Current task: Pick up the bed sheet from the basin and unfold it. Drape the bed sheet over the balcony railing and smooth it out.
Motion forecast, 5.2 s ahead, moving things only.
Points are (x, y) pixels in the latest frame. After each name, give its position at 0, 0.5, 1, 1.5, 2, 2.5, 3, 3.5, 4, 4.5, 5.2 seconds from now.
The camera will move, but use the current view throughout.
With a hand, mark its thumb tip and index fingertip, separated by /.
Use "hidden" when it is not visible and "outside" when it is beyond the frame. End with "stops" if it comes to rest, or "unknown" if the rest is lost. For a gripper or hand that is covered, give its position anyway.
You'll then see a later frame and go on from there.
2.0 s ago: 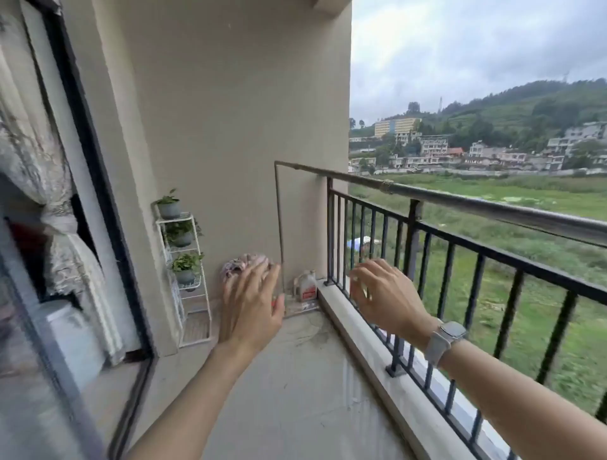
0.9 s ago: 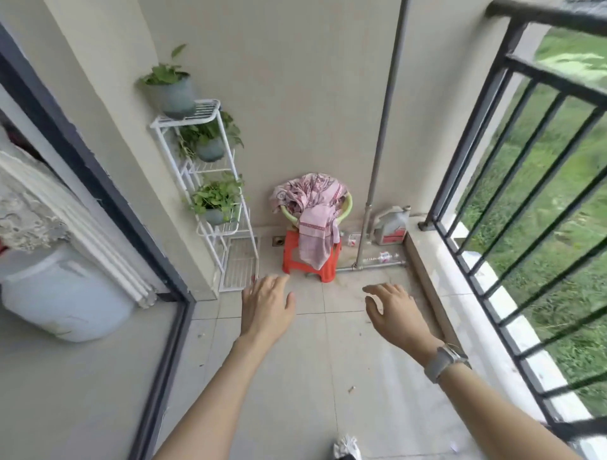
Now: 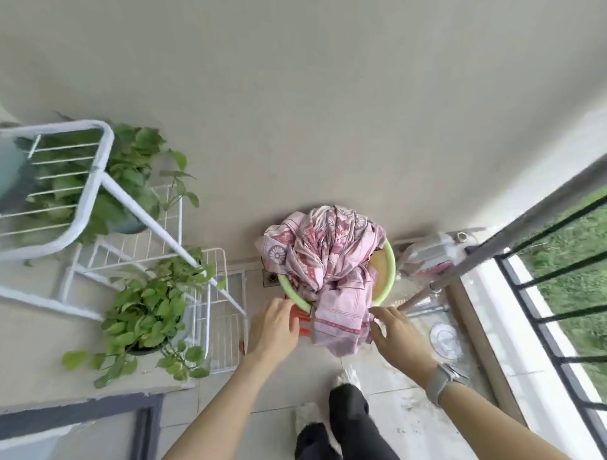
pink patterned bed sheet: (330, 266) (326, 253) (330, 227) (415, 107) outside outside outside outside outside hidden hidden
left hand: (294, 317)/(293, 303) (285, 280)/(282, 271) (319, 212)/(309, 182) outside unknown
right hand: (374, 323)/(369, 309) (303, 284)/(318, 268) (360, 180)/(356, 180) outside unknown

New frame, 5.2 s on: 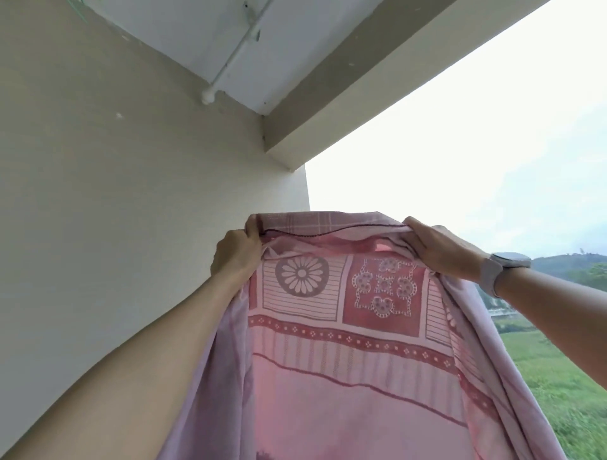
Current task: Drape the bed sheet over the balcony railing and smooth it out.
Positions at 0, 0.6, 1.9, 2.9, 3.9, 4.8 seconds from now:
pink patterned bed sheet: (351, 351) outside hidden hidden hidden hidden
left hand: (251, 210)/(255, 244) outside/(550, 245) unknown
right hand: (397, 235)/(398, 240) outside unknown

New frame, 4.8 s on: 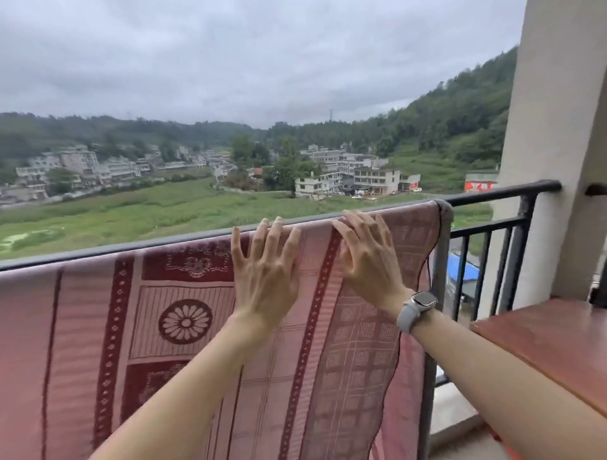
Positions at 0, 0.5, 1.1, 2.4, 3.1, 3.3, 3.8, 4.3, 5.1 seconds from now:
pink patterned bed sheet: (209, 332) outside outside hidden hidden hidden hidden hidden hidden
left hand: (295, 261)/(296, 228) outside unknown
right hand: (344, 243)/(337, 223) outside unknown

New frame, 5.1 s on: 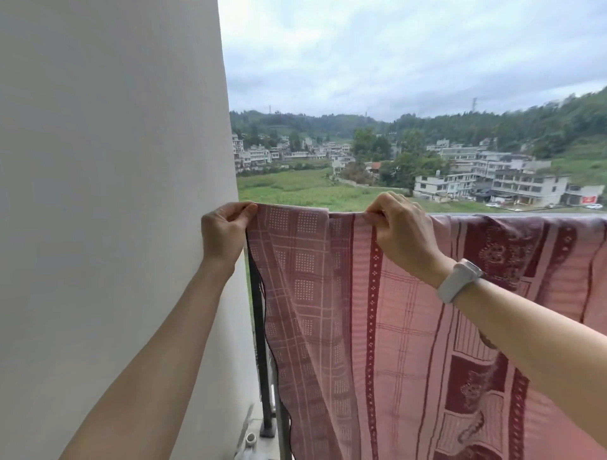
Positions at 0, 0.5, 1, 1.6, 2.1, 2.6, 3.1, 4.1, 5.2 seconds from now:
pink patterned bed sheet: (446, 337) (464, 355) (537, 367) outside outside outside outside outside outside
left hand: (253, 205)/(252, 197) (366, 236)/(364, 213) (540, 240)/(525, 213) outside outside outside outside outside outside
right hand: (370, 206)/(372, 211) (463, 228)/(457, 207) (594, 224)/(586, 214) outside outside outside outside outside outside

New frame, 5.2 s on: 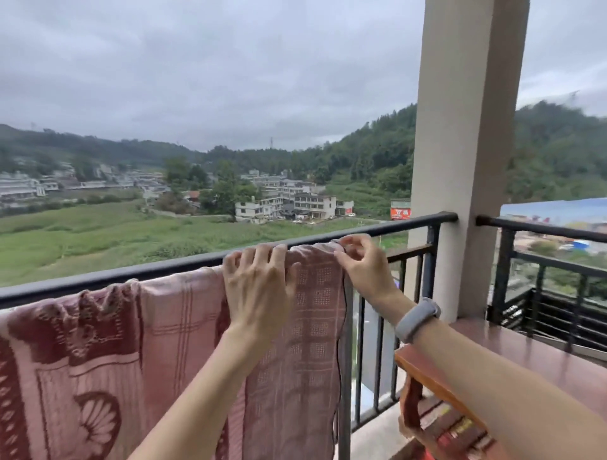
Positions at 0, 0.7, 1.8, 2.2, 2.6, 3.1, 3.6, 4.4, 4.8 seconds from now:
pink patterned bed sheet: (180, 365) (272, 334) (344, 346) (343, 345) (350, 343) (349, 359) (379, 336) (252, 397) (191, 431)
left hand: (294, 265)/(283, 254) (324, 248)/(316, 245) (363, 331)/(366, 335) (375, 341)/(383, 342) (388, 348)/(385, 359) (378, 367)/(380, 369) (355, 352)/(340, 348) (255, 262)/(218, 263) (155, 291)/(157, 252)
right hand: (334, 245)/(340, 241) (349, 232)/(337, 233) (336, 304)/(336, 305) (338, 314)/(340, 315) (351, 322)/(349, 325) (353, 314)/(360, 316) (373, 295)/(372, 297) (293, 288)/(279, 253) (220, 281)/(205, 260)

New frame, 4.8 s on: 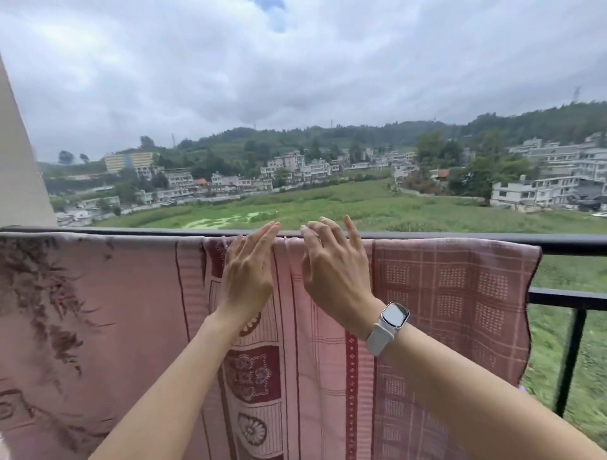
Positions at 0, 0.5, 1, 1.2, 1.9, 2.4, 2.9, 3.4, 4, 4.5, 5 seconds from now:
pink patterned bed sheet: (256, 346) (227, 321) (213, 321) (194, 320) (158, 316) (124, 313) (91, 311) (69, 309) (19, 295) (7, 286) outside
left hand: (265, 246)/(273, 219) (222, 244)/(225, 235) (213, 246)/(216, 238) (212, 247)/(216, 239) (149, 237)/(159, 243) (106, 233)/(124, 230) (76, 237)/(93, 237) (52, 232)/(66, 233) (13, 232)/(32, 223) outside/(14, 231) outside
right hand: (306, 252)/(305, 232) (285, 244)/(295, 231) (283, 242)/(294, 243) (238, 243)/(253, 241) (196, 238)/(215, 239) (190, 232)/(211, 234) (116, 239)/(137, 228) (118, 231)/(132, 240) (19, 234)/(41, 225) (18, 242)/(31, 235) (8, 239)/(24, 233)

